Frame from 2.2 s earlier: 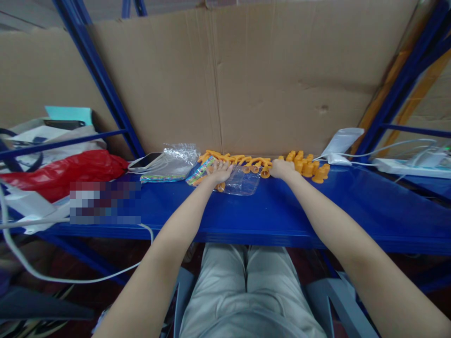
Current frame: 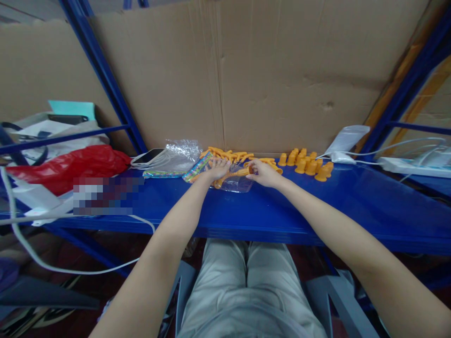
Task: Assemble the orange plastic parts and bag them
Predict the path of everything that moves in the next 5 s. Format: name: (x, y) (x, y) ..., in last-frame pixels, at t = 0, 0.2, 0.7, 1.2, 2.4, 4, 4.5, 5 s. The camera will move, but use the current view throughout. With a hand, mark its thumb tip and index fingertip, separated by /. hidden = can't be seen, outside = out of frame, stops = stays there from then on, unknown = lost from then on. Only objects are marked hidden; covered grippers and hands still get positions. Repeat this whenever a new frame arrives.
orange plastic horn-shaped part: (238, 174) (237, 177) (238, 179) (235, 177) hidden (223, 171) stops
left hand: (229, 160)/(226, 157) (229, 161)/(227, 158) (231, 163)/(227, 159) (234, 164)/(230, 160) (239, 164)/(233, 161) (208, 169)/(211, 170) (210, 178)/(211, 171) unknown
right hand: (246, 177)/(245, 168) (243, 182)/(245, 174) (240, 186)/(233, 176) (236, 184)/(229, 176) (237, 182)/(235, 178) (237, 175)/(235, 167) (237, 174)/(236, 170) (237, 177)/(230, 170)

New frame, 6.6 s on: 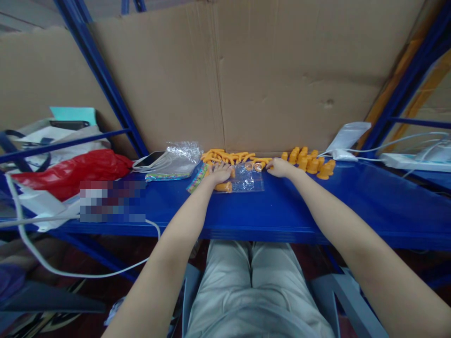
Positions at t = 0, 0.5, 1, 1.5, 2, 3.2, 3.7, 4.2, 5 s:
orange plastic horn-shaped part: hidden (267, 153) (269, 174) (267, 175) (262, 163) (239, 172) (236, 172) stops

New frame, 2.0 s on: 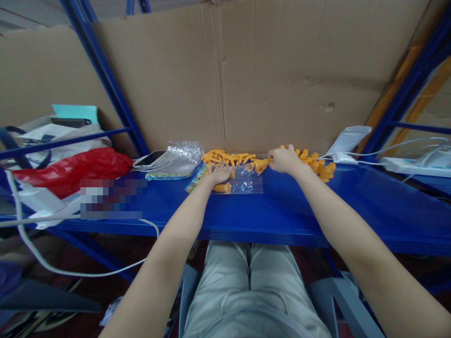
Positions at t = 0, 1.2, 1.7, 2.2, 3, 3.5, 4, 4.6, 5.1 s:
orange plastic horn-shaped part: (263, 164) (240, 173) (236, 172) stops
right hand: (274, 161)/(268, 161) (252, 173)/(250, 176) (249, 175)/(250, 176) (247, 172)/(247, 176) (243, 171)/(243, 171) (242, 170)/(241, 171) unknown

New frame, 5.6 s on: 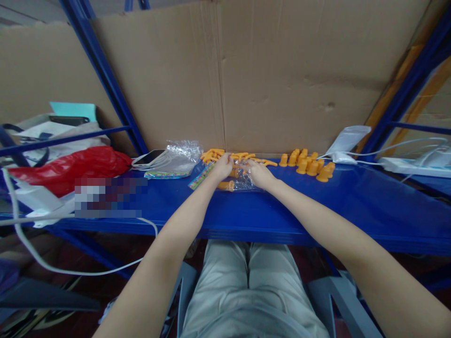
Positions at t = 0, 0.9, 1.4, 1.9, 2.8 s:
left hand: (231, 158)/(233, 154) (223, 160)/(222, 159) (222, 161)/(220, 161) (224, 161)/(225, 163) (227, 162)/(228, 164)
right hand: (248, 170)/(237, 163) (249, 175)/(244, 173) (243, 179)/(241, 177) (245, 177)/(244, 177) (237, 168)/(235, 176)

